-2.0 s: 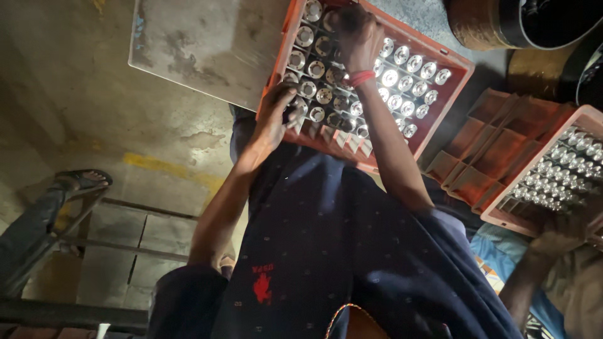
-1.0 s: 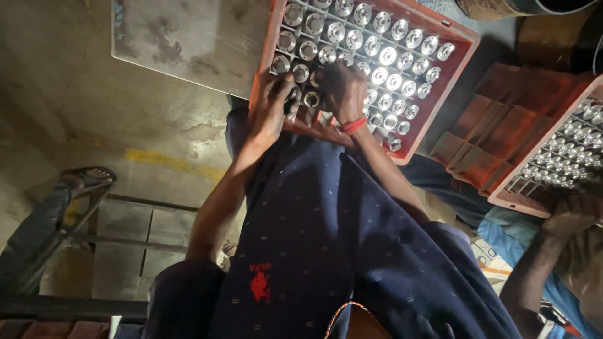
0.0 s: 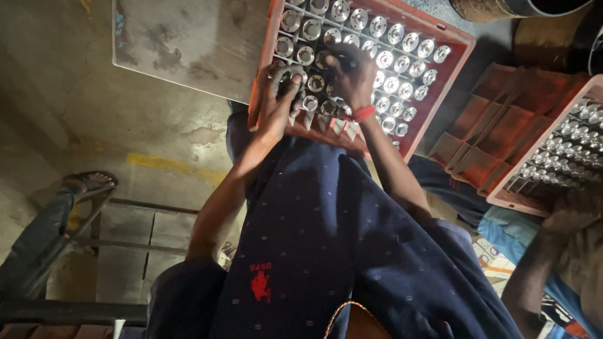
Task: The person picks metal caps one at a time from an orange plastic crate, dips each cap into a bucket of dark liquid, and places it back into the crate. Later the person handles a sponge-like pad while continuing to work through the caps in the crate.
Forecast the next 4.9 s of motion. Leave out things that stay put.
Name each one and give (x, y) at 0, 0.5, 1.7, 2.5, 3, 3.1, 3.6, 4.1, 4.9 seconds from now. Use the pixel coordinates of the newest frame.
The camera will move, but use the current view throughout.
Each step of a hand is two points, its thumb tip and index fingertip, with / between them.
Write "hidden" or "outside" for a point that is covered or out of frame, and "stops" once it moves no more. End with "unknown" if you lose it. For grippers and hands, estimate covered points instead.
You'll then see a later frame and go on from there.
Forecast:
black cylindrical hand tool: (346, 62) (352, 53) (376, 32) (341, 71) (327, 110) (347, 107) (348, 89) (352, 96) (342, 98)
handful of small black parts: (287, 89) (289, 90) (294, 98) (292, 96) (304, 109) (306, 112) (296, 117) (306, 111) (311, 110)
left hand: (299, 81)/(298, 73) (287, 78)/(287, 72) (291, 77)/(300, 81) (284, 70)/(293, 71) (305, 95)/(306, 86) (304, 99)/(306, 94) (295, 98)/(298, 92) (305, 94)/(308, 89) (314, 93)/(313, 79)
right hand: (327, 57)/(333, 48) (338, 42)/(342, 38) (358, 24)/(363, 16) (322, 65)/(328, 53) (318, 116)/(319, 107) (335, 105)/(338, 97) (339, 91)/(340, 85) (333, 94)/(334, 88) (327, 94)/(325, 90)

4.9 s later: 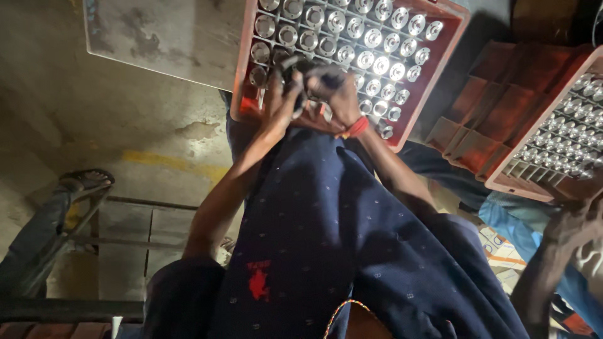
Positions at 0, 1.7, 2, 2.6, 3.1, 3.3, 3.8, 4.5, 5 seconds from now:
black cylindrical hand tool: (329, 82) hidden hidden (306, 91) (369, 18) (357, 6) (366, 36) (348, 78) (349, 99)
handful of small black parts: (296, 96) hidden hidden hidden (275, 85) (271, 83) (271, 93) (289, 103) (300, 106)
left hand: (297, 77)/(297, 63) (232, 9)/(220, 12) (237, 27)/(223, 20) (293, 66)/(305, 60) (271, 61)/(277, 63) (266, 62)/(272, 61) (268, 75)/(278, 76) (292, 87)/(299, 78) (305, 88)/(307, 84)

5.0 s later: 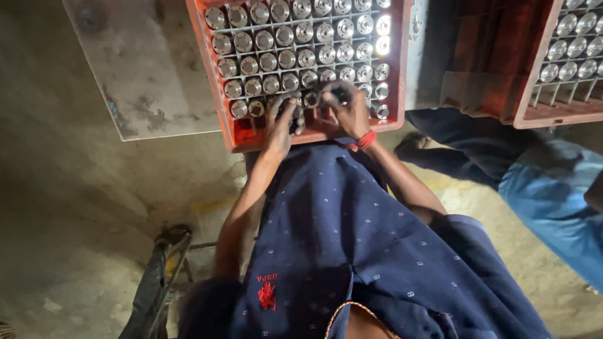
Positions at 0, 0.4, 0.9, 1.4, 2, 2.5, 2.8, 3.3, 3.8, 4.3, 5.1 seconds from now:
black cylindrical hand tool: (339, 95) (338, 77) (371, 106) (363, 97) (371, 108) (307, 201) (312, 220) (313, 219) (304, 214) stops
handful of small black parts: (295, 119) (293, 121) (262, 113) (251, 107) (227, 99) (237, 105) (238, 104) (242, 109) (246, 117) stops
left hand: (292, 101)/(295, 97) (291, 102)/(296, 105) (271, 92)/(273, 96) (266, 94)/(263, 99) (240, 98)/(241, 93) (247, 101)/(244, 95) (250, 101)/(247, 93) (257, 107)/(252, 95) (256, 112)/(257, 103) (255, 114)/(255, 108) (255, 113)/(255, 108)
right hand: (326, 96)/(330, 89) (329, 77)/(332, 71) (368, 95)/(373, 91) (364, 79)/(379, 78) (368, 95)/(383, 90) (302, 192)/(308, 187) (311, 208)/(309, 205) (309, 208)/(312, 205) (300, 202)/(301, 199) stops

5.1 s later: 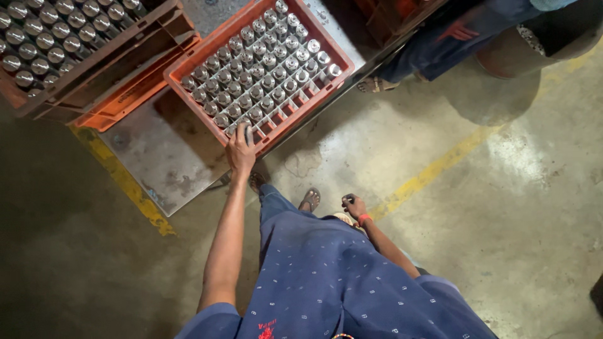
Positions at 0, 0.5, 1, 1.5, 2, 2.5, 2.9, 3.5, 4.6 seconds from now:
black cylindrical hand tool: (349, 200) (349, 201) (349, 201) (340, 158) (292, 103) (272, 67) (272, 60) (256, 42) (248, 24)
handful of small black parts: (247, 136) (247, 136) (247, 134) (254, 147) (268, 118) (247, 107) (251, 86) (245, 95) (250, 89)
left hand: (250, 125)/(248, 124) (250, 125)/(248, 123) (251, 124)/(249, 122) (261, 134)/(259, 129) (274, 105)/(260, 98) (243, 86)/(247, 95) (250, 70)/(251, 72) (236, 77)/(242, 79) (237, 74)/(244, 72)
right hand: (336, 192)/(336, 191) (336, 191)/(336, 192) (336, 190)/(336, 191) (326, 155)/(321, 150) (277, 104)/(276, 102) (265, 71)/(261, 66) (259, 69)/(257, 66) (244, 49)/(244, 46) (230, 28)/(231, 25)

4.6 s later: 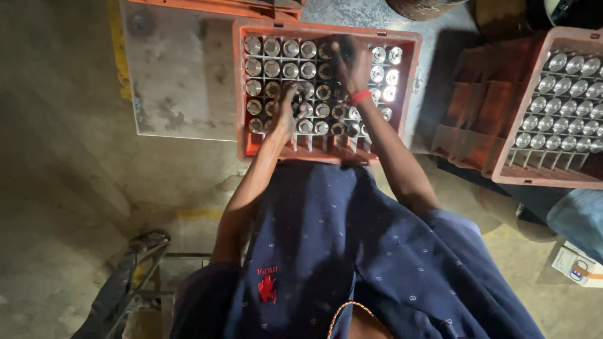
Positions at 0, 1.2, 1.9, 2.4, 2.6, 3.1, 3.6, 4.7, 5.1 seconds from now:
black cylindrical hand tool: (346, 49) (360, 101) (353, 65) (363, 82) (353, 115) (356, 51) (341, 118) (380, 105) (370, 90)
handful of small black parts: (297, 102) (321, 110) (325, 145) (329, 138) (330, 122) (294, 116) (316, 112) (331, 129) (321, 126)
left hand: (297, 80)/(304, 81) (332, 99)/(330, 87) (316, 128)/(323, 128) (323, 122)/(328, 113) (333, 107)/(327, 99) (294, 92)/(300, 94) (327, 106)/(322, 91) (335, 106)/(339, 107) (325, 110)/(327, 105)
right hand: (328, 38)/(332, 33) (342, 98)/(341, 94) (340, 68)/(342, 61) (343, 88)/(342, 80) (336, 120)/(332, 107) (349, 48)/(351, 31) (330, 107)/(328, 101) (358, 106)/(360, 100) (357, 89)/(359, 83)

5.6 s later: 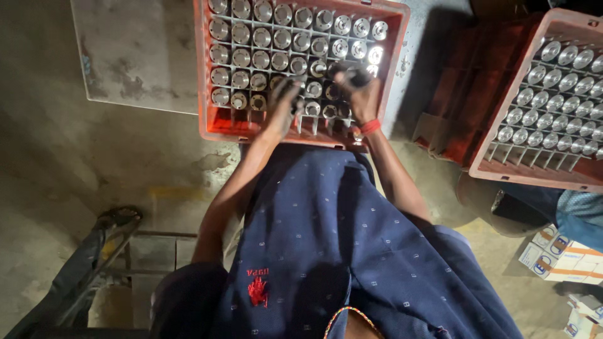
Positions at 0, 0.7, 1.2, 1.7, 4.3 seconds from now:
black cylindrical hand tool: (355, 78) (337, 93) (356, 23) (338, 103) hidden
handful of small black parts: (294, 101) (308, 106) (297, 107) (310, 103) (277, 109)
left hand: (300, 83)/(305, 77) (312, 94)/(311, 83) (296, 88)/(295, 82) (319, 97)/(316, 84) (271, 92)/(278, 88)
right hand: (334, 74)/(338, 68) (321, 91)/(317, 84) (343, 17)/(346, 10) (322, 102)/(321, 96) outside

